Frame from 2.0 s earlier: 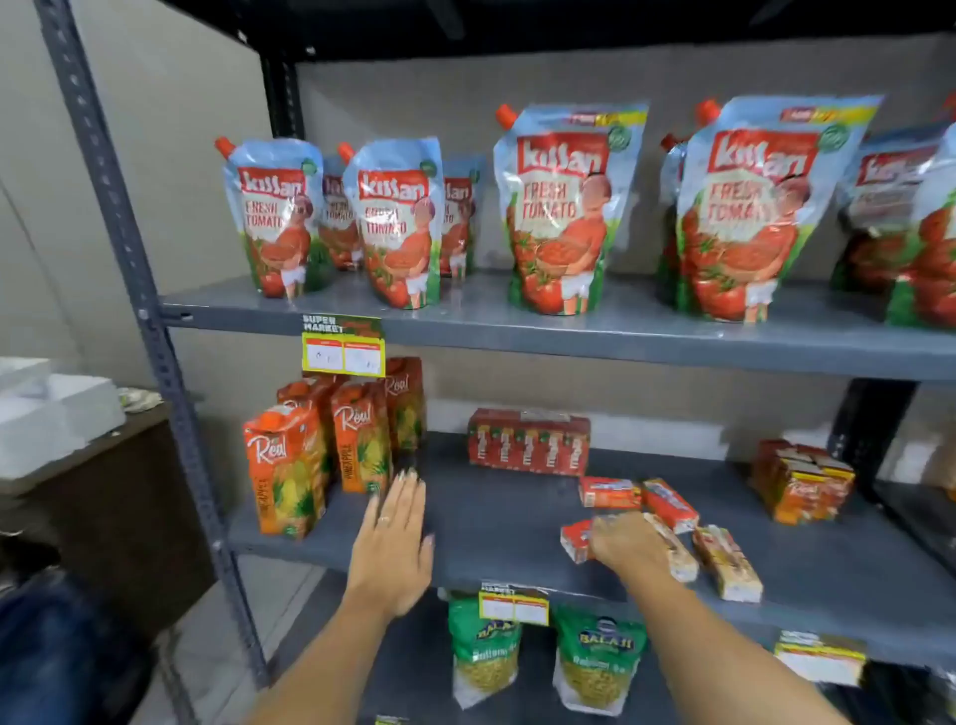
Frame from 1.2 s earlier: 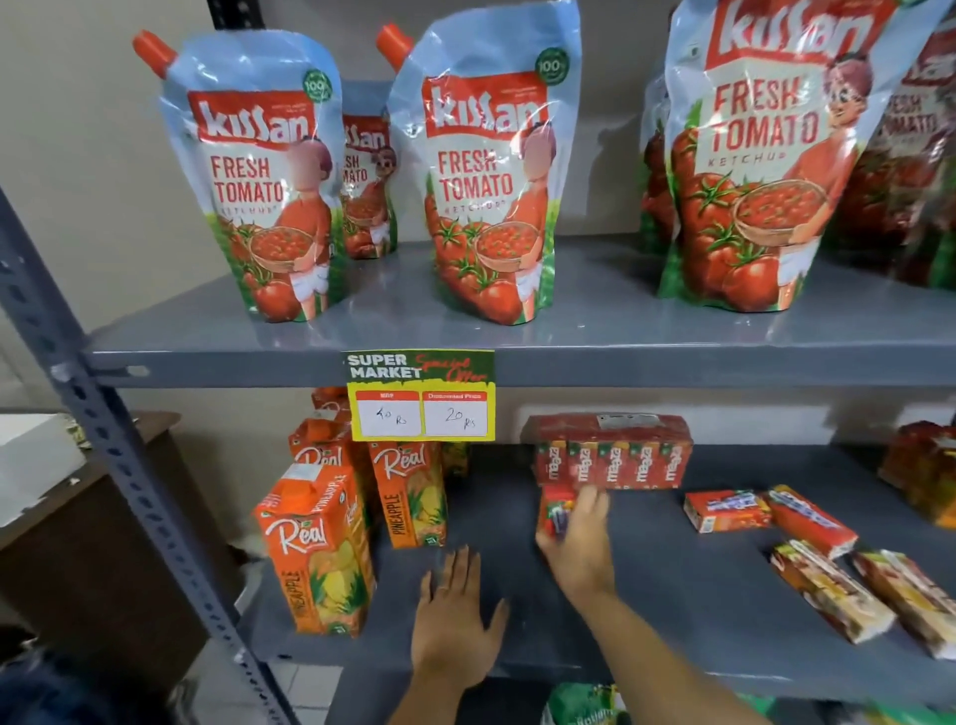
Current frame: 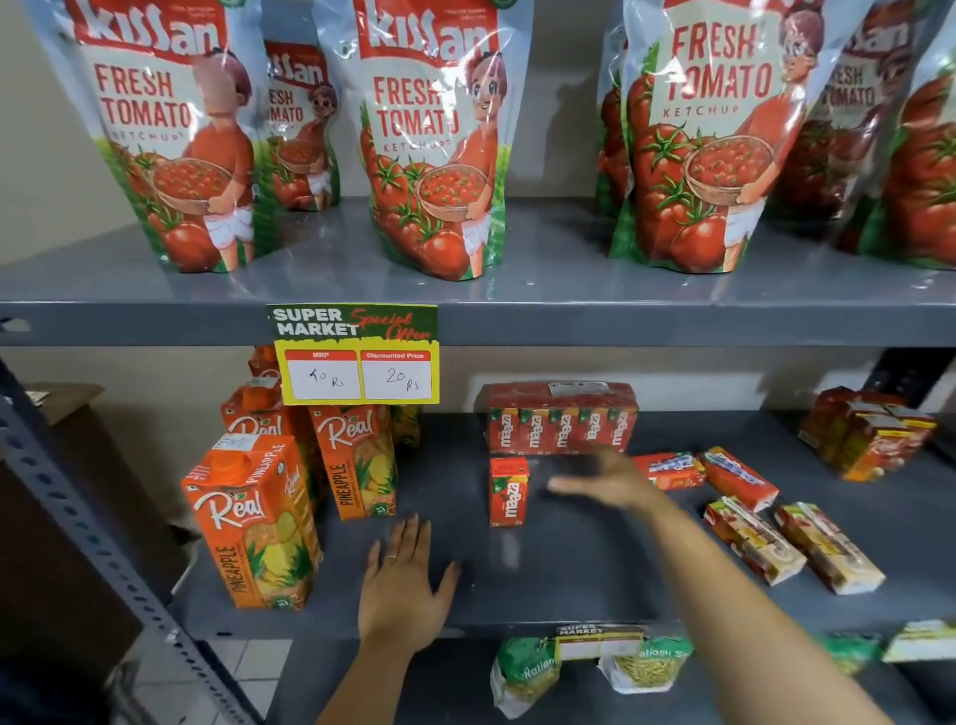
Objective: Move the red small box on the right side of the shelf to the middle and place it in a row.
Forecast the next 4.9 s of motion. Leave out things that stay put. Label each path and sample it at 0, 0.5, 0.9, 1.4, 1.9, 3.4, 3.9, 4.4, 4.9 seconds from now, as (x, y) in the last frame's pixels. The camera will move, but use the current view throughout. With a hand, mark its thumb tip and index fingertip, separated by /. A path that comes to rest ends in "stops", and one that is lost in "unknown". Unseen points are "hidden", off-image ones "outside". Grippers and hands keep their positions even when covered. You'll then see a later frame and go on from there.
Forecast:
small red Maaza juice box: (669, 471) (637, 468) (569, 489) stops
small red Maaza juice box: (738, 478) (738, 478) (738, 478) (738, 478) (738, 478) (622, 478) (633, 486) (622, 483) (621, 483)
small yellow Real juice box: (753, 540) (753, 540) (753, 540) (753, 540) (753, 540) (753, 540) (753, 540) (753, 540) (746, 498)
left hand: (458, 558)/(420, 511) (453, 559)/(421, 511) (454, 560)/(421, 512) (453, 560)/(421, 512) (454, 560)/(421, 512) (454, 560)/(421, 513) (455, 559)/(422, 511) (460, 561)/(423, 515) (702, 556)/(701, 520)
right hand: (549, 488)/(568, 455) (624, 468)/(652, 445) (573, 510)/(570, 460) (569, 507)/(553, 451) (544, 499)/(578, 468) (601, 504)/(628, 473) (619, 519)/(627, 467) (602, 531)/(638, 477) (757, 501)/(763, 466)

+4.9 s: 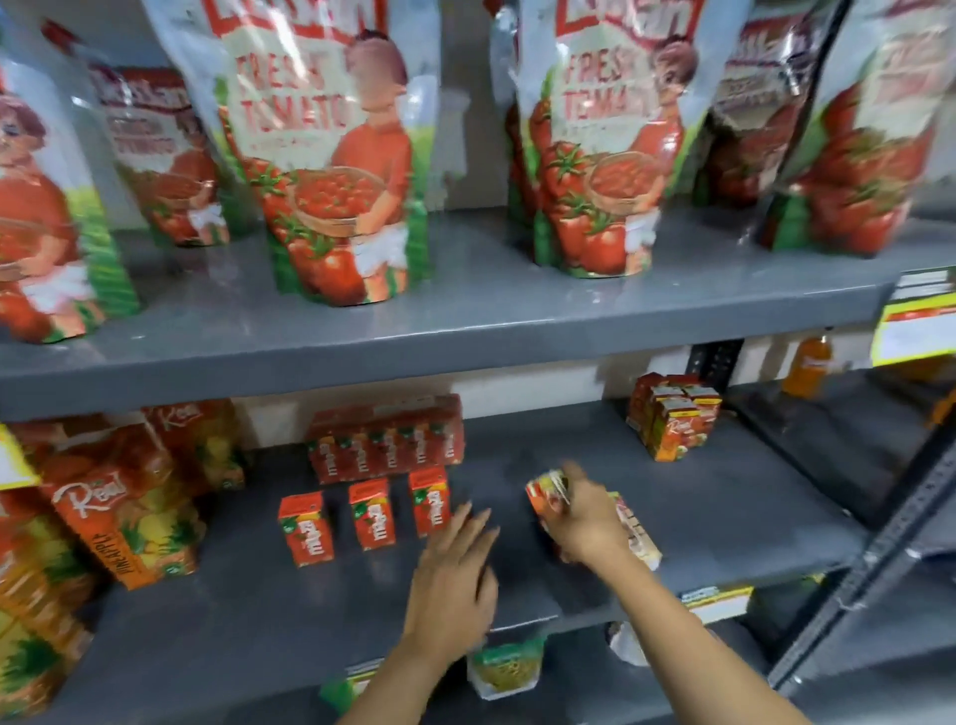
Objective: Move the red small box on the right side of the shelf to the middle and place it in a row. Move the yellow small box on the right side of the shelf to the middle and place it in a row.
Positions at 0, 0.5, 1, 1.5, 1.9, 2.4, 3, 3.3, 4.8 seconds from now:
small yellow Real juice box: (550, 496) (709, 478) (698, 502) (703, 485) (703, 489) (703, 489) (703, 489) (703, 489) (690, 523)
small yellow Real juice box: (635, 534) (635, 534) (635, 534) (635, 534) (635, 534) (615, 494) (758, 476) (758, 475) (717, 519)
left hand: (486, 568)/(494, 529) (549, 533)/(525, 497) (550, 530)/(523, 499) (551, 529)/(525, 497) (550, 529)/(525, 497) (552, 530)/(524, 498) (551, 530)/(525, 498) (547, 529)/(524, 499) (685, 485)/(687, 496)
right hand: (547, 501)/(560, 464) (674, 502)/(708, 454) (694, 539)/(698, 465) (667, 504)/(709, 490) (702, 515)/(724, 486) (619, 518)/(629, 494) (733, 496)/(774, 454) (740, 503)/(768, 463) (738, 479)/(708, 493)

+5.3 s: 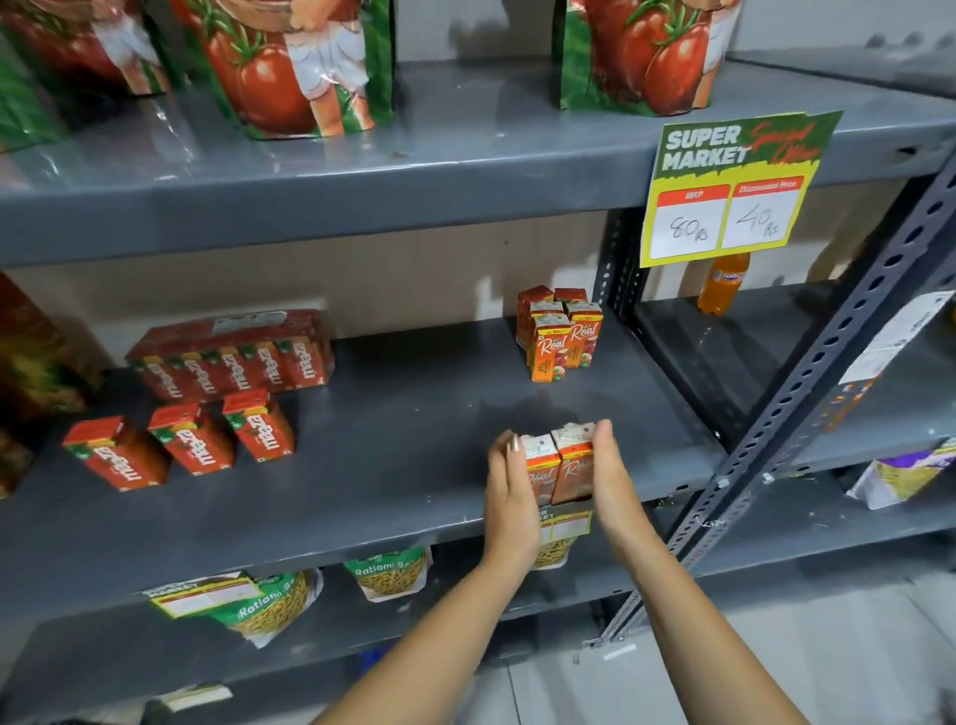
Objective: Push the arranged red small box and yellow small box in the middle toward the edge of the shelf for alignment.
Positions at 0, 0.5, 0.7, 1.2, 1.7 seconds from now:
small red Maaza juice box: (117, 454) (117, 454) (117, 454) (147, 450) (139, 516)
small red Maaza juice box: (193, 438) (193, 438) (193, 438) (188, 442) (190, 508)
small red Maaza juice box: (260, 425) (260, 425) (260, 425) (233, 434) (244, 502)
left hand: (512, 433)/(520, 429) (262, 457)/(239, 417) outside (105, 421)/(154, 419) (81, 485)/(143, 481)
right hand: (601, 417)/(565, 431) (542, 416)/(540, 389) (316, 395)/(328, 381) (227, 397)/(207, 398) (246, 468)/(220, 477)

